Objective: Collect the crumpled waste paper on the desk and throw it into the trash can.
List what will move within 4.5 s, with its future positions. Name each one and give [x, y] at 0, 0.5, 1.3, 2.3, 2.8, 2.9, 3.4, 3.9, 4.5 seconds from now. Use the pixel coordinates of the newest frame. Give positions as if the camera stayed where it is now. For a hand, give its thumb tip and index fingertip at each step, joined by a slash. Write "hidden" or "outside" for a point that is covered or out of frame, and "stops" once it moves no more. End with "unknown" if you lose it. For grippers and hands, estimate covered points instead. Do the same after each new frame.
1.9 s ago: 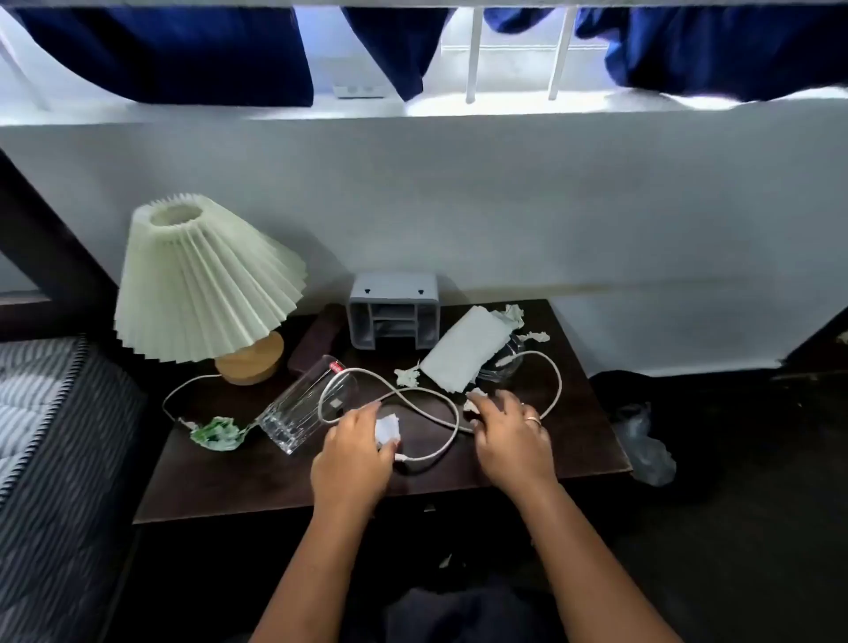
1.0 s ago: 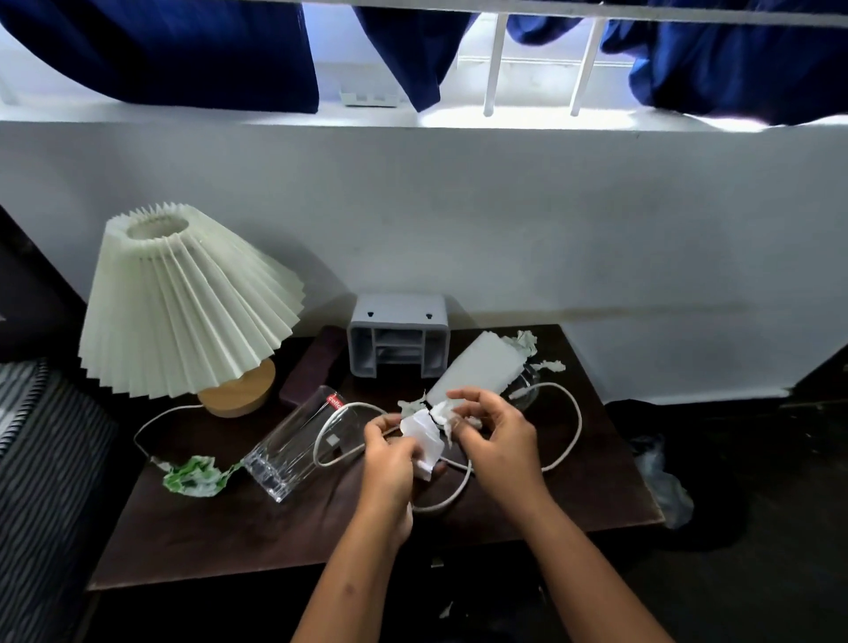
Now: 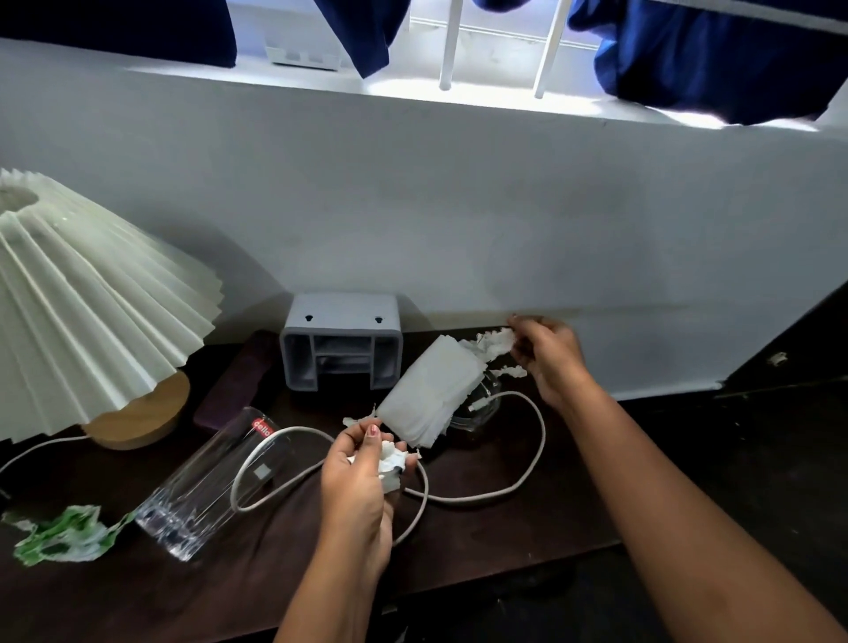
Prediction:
white crumpled paper: [388, 464] [375, 463] [365, 464] [221, 603] [203, 572] [199, 565] [180, 534] hidden hidden
small white paper scrap: [510, 371] [509, 372] [464, 333] hidden hidden hidden hidden hidden hidden
crumpled white-green paper: [493, 343] [493, 343] [438, 332] [226, 447] [100, 522] [105, 524] [224, 474] [370, 482] [395, 490]
green and white crumpled wrapper: [66, 537] [66, 537] [66, 537] [66, 537] [78, 536] [84, 534] [123, 479] [344, 481] hidden
left hand: [374, 425]/[383, 422] [351, 419]/[367, 417] [339, 420]/[358, 422] [275, 542]/[275, 562] [67, 553]/[69, 509] [68, 553]/[64, 532] [175, 470]/[166, 466] [374, 470]/[391, 439] [335, 420]/[384, 401]
right hand: [506, 325]/[508, 325] [515, 378]/[504, 371] [452, 346]/[456, 342] [263, 441]/[265, 444] [152, 506]/[152, 495] [154, 509]/[156, 491] [269, 470]/[255, 464] [393, 426]/[357, 449] [366, 448]/[356, 463]

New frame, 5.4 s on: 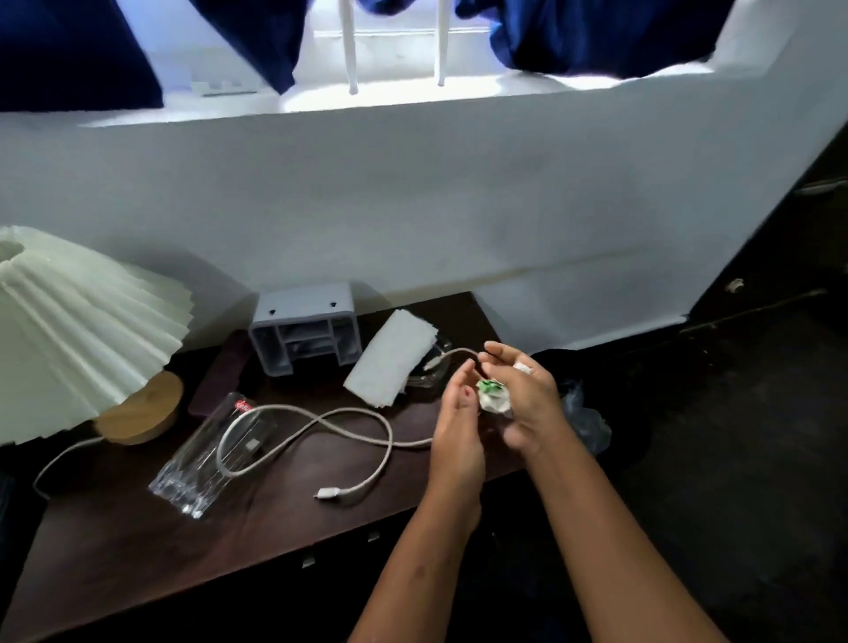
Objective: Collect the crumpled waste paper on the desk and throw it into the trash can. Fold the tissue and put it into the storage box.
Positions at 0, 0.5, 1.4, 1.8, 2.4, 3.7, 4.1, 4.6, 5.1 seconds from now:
crumpled white-green paper: [493, 395] [609, 411] [590, 428] [579, 437] hidden hidden hidden hidden hidden
white tissue: [391, 357] [391, 357] [391, 357] [391, 357] [391, 357] [391, 357] [382, 357] [387, 327] [339, 314]
gray storage box: [305, 327] [305, 327] [305, 327] [305, 327] [300, 320] [285, 318] [271, 305] [209, 304] [209, 304]
left hand: [472, 386]/[479, 361] [588, 411]/[607, 397] [488, 394]/[498, 381] [365, 399]/[373, 377] [285, 339]/[247, 331] [278, 320]/[264, 312] [305, 323]/[309, 311] [350, 344]/[357, 345] [324, 316]/[309, 308]
right hand: [479, 369]/[484, 353] [627, 363]/[597, 388] [570, 355]/[558, 351] [410, 378]/[405, 365] [349, 347]/[359, 312] [339, 330]/[332, 309] [398, 340]/[412, 320] [389, 312]/[424, 277] [346, 314]/[358, 282]

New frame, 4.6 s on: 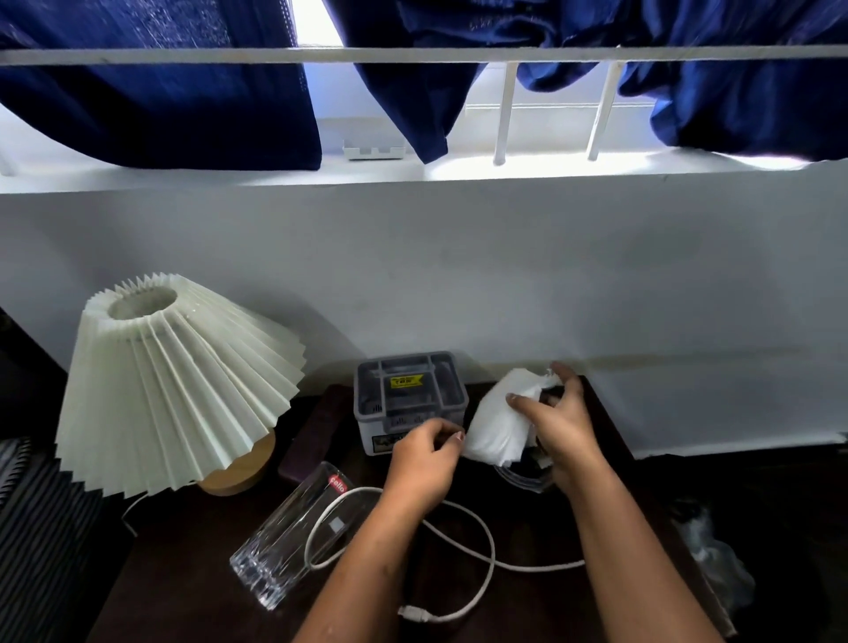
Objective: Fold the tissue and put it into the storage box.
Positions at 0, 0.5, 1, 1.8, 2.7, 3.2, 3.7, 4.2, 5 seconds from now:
white tissue: [504, 416] [458, 398] [427, 378] [455, 342] [411, 310] [394, 312] [406, 317] [408, 316] [406, 324]
left hand: [460, 429]/[465, 429] [440, 396]/[426, 386] [402, 383]/[397, 402] [446, 416]/[410, 318] [386, 422]/[376, 371] [397, 420]/[384, 370] [404, 415]/[388, 365] [383, 423]/[388, 369] [386, 423]/[387, 368]
right hand: [508, 399]/[549, 361] [466, 399]/[479, 361] [434, 412]/[436, 388] [433, 388]/[431, 372] [405, 338]/[406, 326] [418, 350]/[402, 352] [424, 363]/[385, 363] [433, 360]/[412, 358] [421, 363]/[380, 348]

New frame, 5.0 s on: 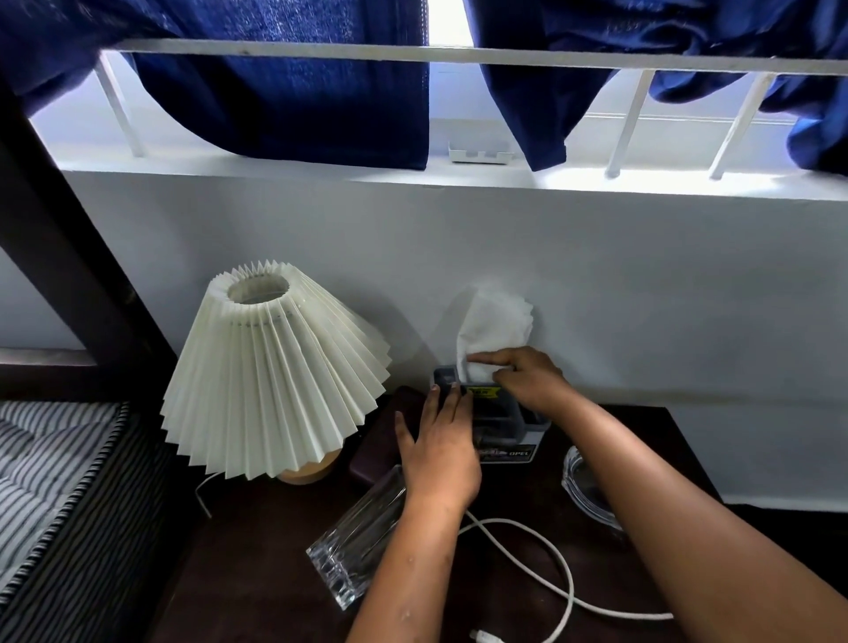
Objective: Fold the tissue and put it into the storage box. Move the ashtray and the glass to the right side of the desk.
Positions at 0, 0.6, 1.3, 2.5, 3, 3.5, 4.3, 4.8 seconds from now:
white tissue: [492, 334] [483, 343] [492, 352] stops
glass ashtray: [592, 487] [592, 487] [592, 487] [592, 487] [609, 481] [623, 458] [621, 429] [621, 429]
clear drinking glass: [356, 540] [356, 540] [356, 540] [356, 540] [356, 540] [356, 540] [356, 540] [397, 505]
white charging cable: [562, 594] [562, 594] [562, 594] [535, 580] [557, 591] stops
left hand: [463, 434]/[466, 378] [464, 434]/[467, 377] [468, 428]/[467, 373] [507, 548]/[482, 472] [553, 539]/[550, 484] [607, 497]/[595, 454] [521, 468]/[537, 420] [393, 519]/[370, 473]
right hand: [502, 376]/[461, 356] [511, 380]/[465, 372] [551, 392]/[533, 375] [576, 527]/[562, 505] [612, 513]/[623, 499] [638, 493]/[638, 479] [577, 459]/[566, 450] [430, 492]/[416, 481]

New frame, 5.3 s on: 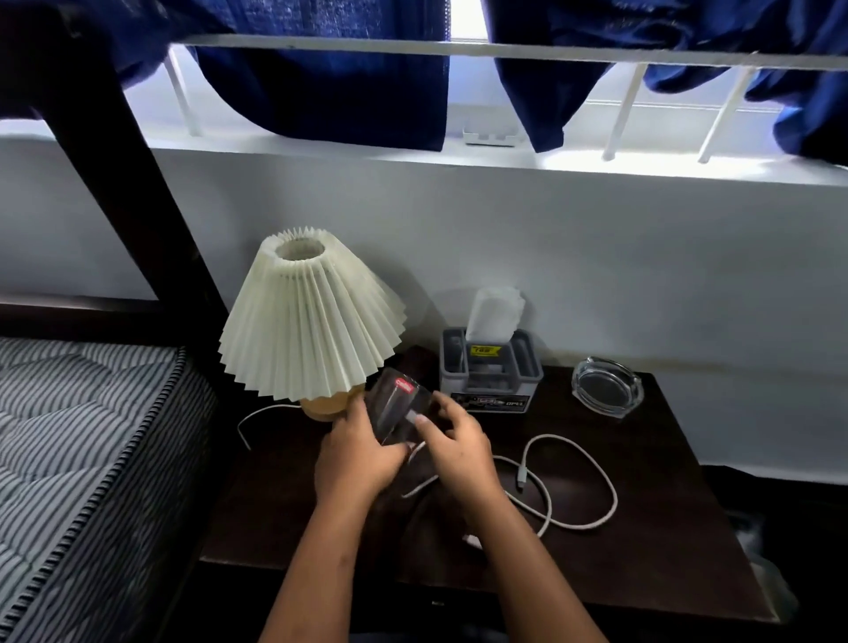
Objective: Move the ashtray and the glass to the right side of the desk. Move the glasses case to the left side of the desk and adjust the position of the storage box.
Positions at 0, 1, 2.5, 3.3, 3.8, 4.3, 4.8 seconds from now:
clear drinking glass: [395, 406] [642, 352] [620, 361] stops
maroon glasses case: [415, 363] [415, 363] [415, 363] [406, 377] [402, 377] [412, 405] [411, 396]
left hand: [413, 437]/[369, 396] [593, 412]/[582, 355] [555, 447]/[553, 403] [413, 419]/[390, 378] [410, 395]/[392, 386] [398, 437]/[399, 432] [400, 424]/[395, 417]
right hand: [408, 417]/[424, 394] [612, 355]/[657, 337] [592, 367]/[638, 348] [426, 438]/[428, 409] [432, 419]/[436, 397] [410, 444]/[417, 401] [409, 456]/[419, 397]

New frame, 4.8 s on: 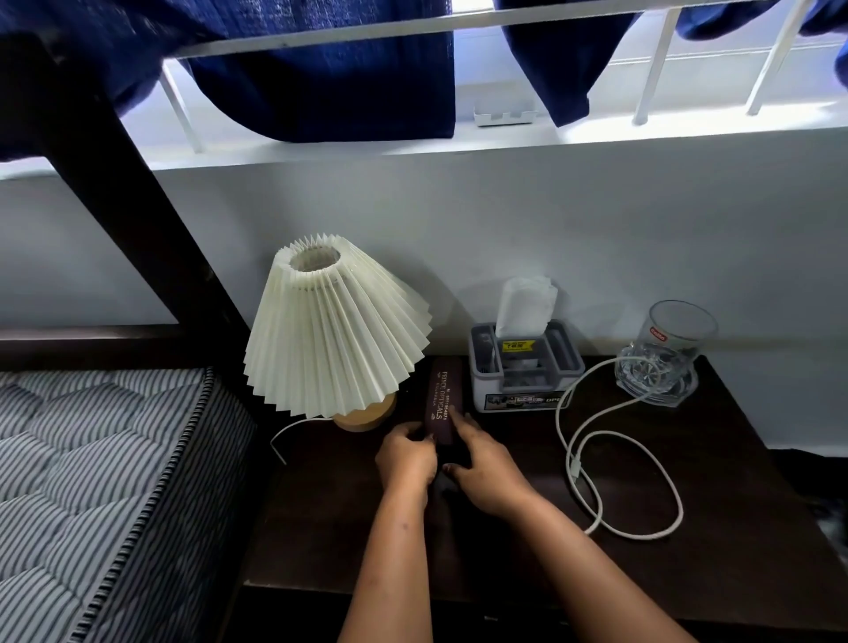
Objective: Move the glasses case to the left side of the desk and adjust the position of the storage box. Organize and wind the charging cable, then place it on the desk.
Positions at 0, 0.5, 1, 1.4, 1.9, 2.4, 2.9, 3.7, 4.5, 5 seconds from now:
gray storage box: [525, 367] [525, 367] [524, 363] [540, 362] [540, 360] [543, 356] [544, 357] [547, 376] stops
maroon glasses case: [443, 400] [443, 397] [442, 389] [443, 385] [443, 385] [442, 379] [444, 375] [445, 393] stops
white charging cable: [596, 461] [596, 461] [596, 461] [596, 461] [596, 461] [596, 461] [596, 461] [585, 494] [584, 616] [508, 496]
left hand: [434, 431]/[428, 423] [429, 427]/[425, 423] [444, 410]/[418, 386] [519, 406]/[488, 348] [514, 408]/[481, 347] [464, 422]/[454, 374] [475, 409]/[459, 372] [552, 511]/[570, 567] [130, 225]/[208, 141] [479, 469]/[472, 485]
right hand: [446, 464]/[451, 401] [447, 465]/[454, 400] [531, 412]/[527, 366] [560, 422]/[562, 376] [562, 420]/[565, 352] [508, 431]/[507, 356] [535, 398]/[533, 352] [580, 509]/[583, 514] [637, 543]/[612, 513] [521, 466]/[511, 453]

